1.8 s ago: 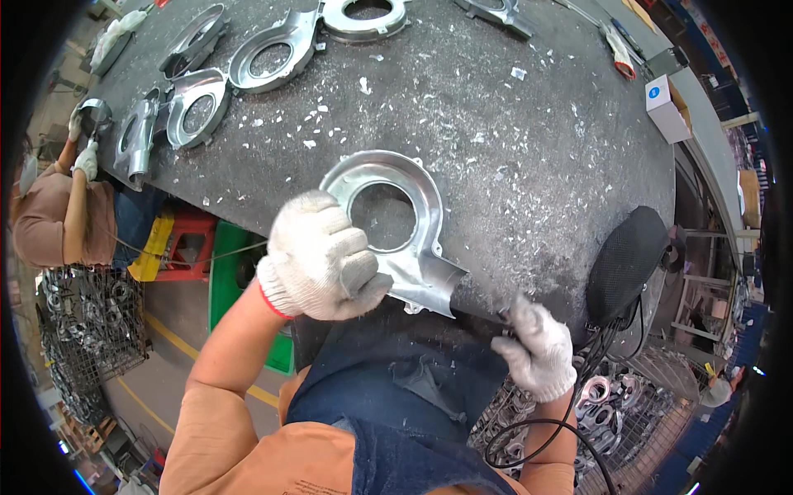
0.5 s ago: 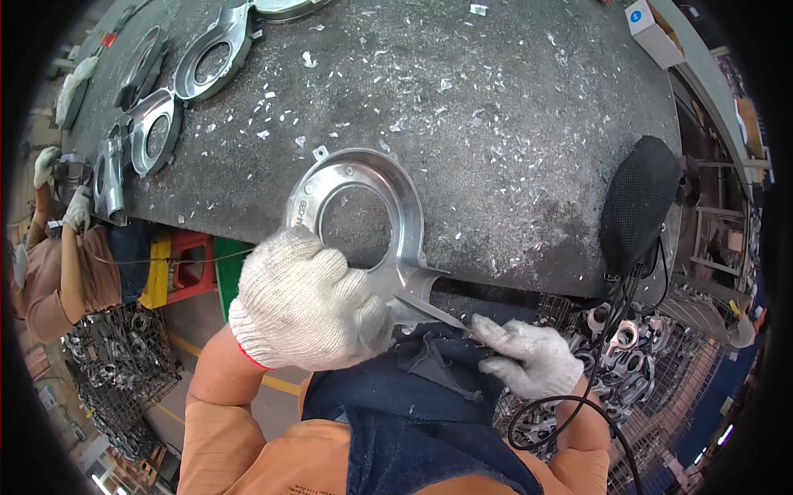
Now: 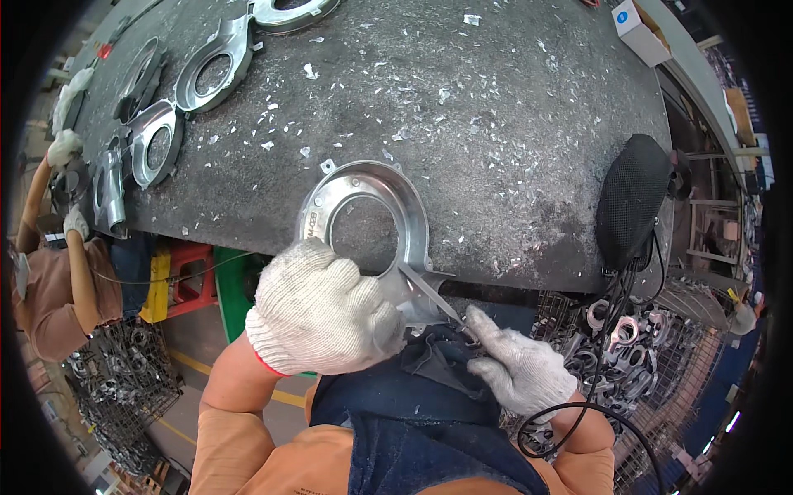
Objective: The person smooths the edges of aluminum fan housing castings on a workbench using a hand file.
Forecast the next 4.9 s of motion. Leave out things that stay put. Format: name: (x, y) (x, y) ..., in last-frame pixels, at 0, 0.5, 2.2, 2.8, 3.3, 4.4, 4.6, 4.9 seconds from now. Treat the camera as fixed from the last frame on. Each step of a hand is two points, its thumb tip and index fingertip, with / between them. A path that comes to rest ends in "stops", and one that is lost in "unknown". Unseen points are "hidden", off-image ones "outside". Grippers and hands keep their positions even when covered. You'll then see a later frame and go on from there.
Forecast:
aluminum fan housing casting: (373, 249) (389, 237) (393, 238) (405, 232) (431, 226) (413, 221) (415, 235) (414, 233)
flat metal hand file: (439, 301) (438, 281) (417, 207) (462, 199) (478, 202) (494, 244) (509, 234) (499, 237)
left hand: (382, 319)/(381, 296) (372, 285)/(363, 238) (365, 271)/(332, 190) (383, 281)/(371, 245) (428, 293)/(410, 285) (401, 288)/(396, 289) (399, 297)/(396, 301) (387, 294)/(386, 295)
right hand: (472, 369)/(471, 310) (487, 354)/(476, 297) (470, 285)/(451, 224) (504, 276)/(494, 212) (518, 279)/(509, 213) (479, 298)/(504, 272) (498, 280)/(520, 260) (493, 280)/(510, 266)

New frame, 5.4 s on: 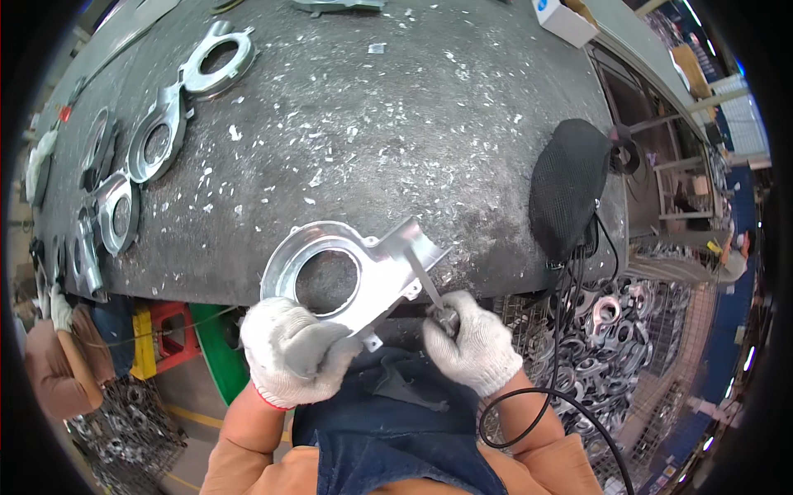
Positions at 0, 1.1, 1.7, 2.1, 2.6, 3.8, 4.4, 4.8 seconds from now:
aluminum fan housing casting: (347, 277) (349, 299) (339, 295) (329, 291) (316, 301) (328, 298) (334, 292) (336, 290)
flat metal hand file: (428, 283) (441, 292) (436, 294) (402, 306) (372, 361) (404, 375) (387, 375) (383, 328)
left hand: (342, 334)/(340, 336) (393, 356)/(374, 367) (369, 356)/(360, 360) (344, 350)/(345, 346) (277, 312)/(291, 326) (325, 358)/(315, 345) (326, 329)/(321, 324) (330, 284)/(323, 290)
right hand: (425, 326)/(437, 305) (442, 327)/(456, 314) (424, 337)/(437, 319) (397, 332)/(413, 312) (404, 385)/(400, 374) (438, 372)/(437, 363) (430, 374)/(433, 361) (412, 337)/(421, 323)

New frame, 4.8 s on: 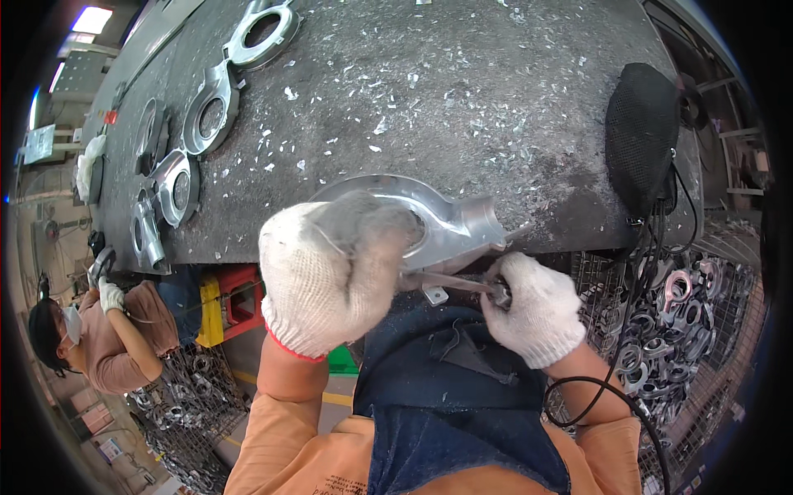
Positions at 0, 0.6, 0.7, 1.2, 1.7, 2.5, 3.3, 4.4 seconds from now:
aluminum fan housing casting: (403, 230) (411, 225) (412, 226) (400, 232) (405, 230) (435, 205) (437, 228) (414, 238)
flat metal hand file: (456, 283) (469, 243) (461, 265) (495, 236) (501, 218) (509, 259) (523, 291) (519, 285)
left hand: (395, 220)/(389, 232) (343, 221)/(359, 239) (348, 227)/(367, 247) (387, 279)/(391, 283) (400, 282)/(393, 287) (387, 274)/(387, 244) (444, 332)/(440, 317) (443, 335)/(430, 328)
right hand: (486, 294)/(496, 279) (465, 271)/(482, 260) (459, 286)/(475, 272) (490, 276)/(509, 266) (508, 257)/(527, 256) (492, 314)/(504, 290) (488, 327)/(490, 314) (495, 320)/(498, 308)

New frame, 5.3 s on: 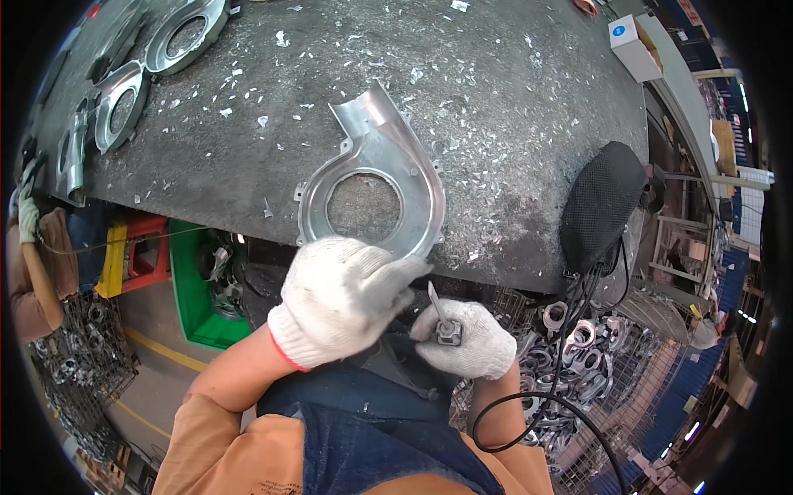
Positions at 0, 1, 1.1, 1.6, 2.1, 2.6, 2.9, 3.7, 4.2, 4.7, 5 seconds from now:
aluminum fan housing casting: (370, 189) (373, 262) (371, 264) (336, 238) (330, 239) (329, 240) (332, 240) (328, 232) (340, 241) (385, 226) (394, 230)
flat metal hand file: (437, 307) (455, 275) (440, 290) (395, 380) (380, 331) (392, 334) (409, 343) (391, 289) (429, 267) (448, 297) (437, 296)
left hand: (395, 304)/(405, 274) (371, 365)/(365, 301) (376, 372)/(373, 292) (329, 334)/(313, 303) (312, 323)/(306, 307) (323, 329)/(298, 297) (331, 329)/(299, 295) (313, 318)/(325, 240) (370, 320)/(331, 291) (396, 311)/(412, 272) (358, 291)/(381, 272)
right hand: (421, 350)/(418, 336) (432, 301)/(439, 282) (423, 306)/(429, 288) (435, 382)/(422, 375) (437, 341)/(424, 330) (418, 345)/(409, 335) (422, 347)/(412, 337) (420, 302)/(423, 276) (415, 293)/(421, 271) (425, 335)/(427, 319) (427, 320)/(434, 308)

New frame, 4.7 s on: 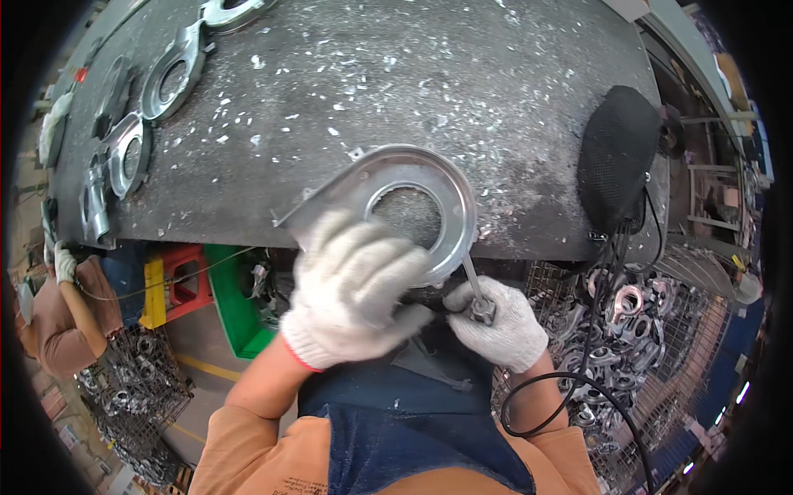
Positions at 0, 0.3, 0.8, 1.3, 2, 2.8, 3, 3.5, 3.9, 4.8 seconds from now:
aluminum fan housing casting: (387, 217) (400, 219) (406, 228) (399, 231) (389, 217) (389, 222) (382, 223) (378, 230) (384, 240) (389, 234)
flat metal hand file: (472, 280) (462, 281) (488, 263) (483, 269) (430, 312) (484, 255) (454, 270) (436, 299) (445, 307) (450, 283)
left hand: (414, 300)/(419, 259) (375, 285)/(392, 263) (391, 306)/(400, 284) (403, 309)/(415, 287) (396, 287)/(403, 260) (329, 290)/(344, 257) (308, 282)/(321, 249) (309, 283)/(322, 246) (313, 298)/(327, 257) (325, 298)/(340, 266)
right hand: (453, 322)/(453, 306) (455, 306)/(460, 294) (467, 280)/(472, 265) (478, 282)/(486, 259) (449, 342)/(442, 327) (450, 294)/(453, 280) (445, 292)/(445, 276) (449, 334)/(435, 329) (478, 326)/(467, 313) (484, 285)/(487, 270)

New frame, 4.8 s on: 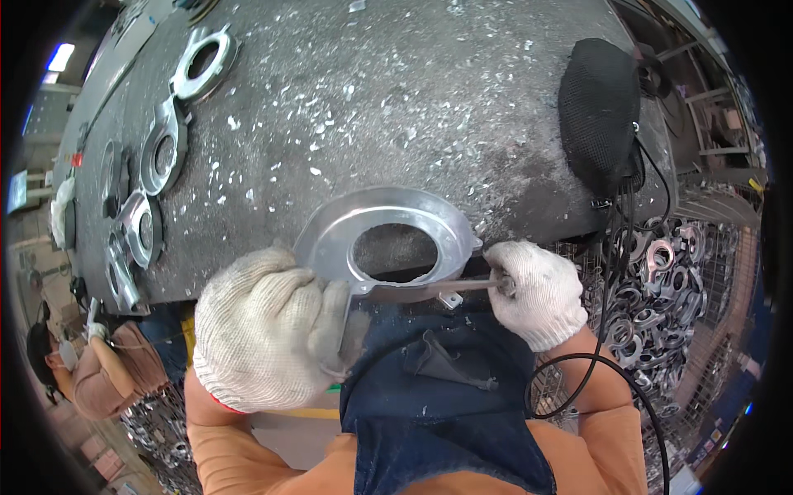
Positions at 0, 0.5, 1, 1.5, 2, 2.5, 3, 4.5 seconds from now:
aluminum fan housing casting: (378, 255) (375, 254) (378, 258) (400, 254) (433, 247) (437, 238) (427, 234) (370, 281)
flat metal hand file: (458, 285) (454, 310) (467, 300) (499, 248) (486, 280) (486, 304) (474, 285) (400, 274)
left hand: (334, 324)/(337, 295) (333, 323)/(330, 301) (354, 330)/(348, 309) (375, 353)/(378, 310) (449, 341)/(437, 306) (454, 338)/(443, 303) (440, 337)/(430, 296) (329, 352)/(331, 323)
right hand: (492, 279)/(492, 264) (468, 351)/(453, 345) (467, 316)/(467, 303) (485, 285)/(490, 273) (487, 287)/(489, 271) (472, 335)/(463, 322) (472, 319)/(466, 305) (416, 338)/(416, 330)

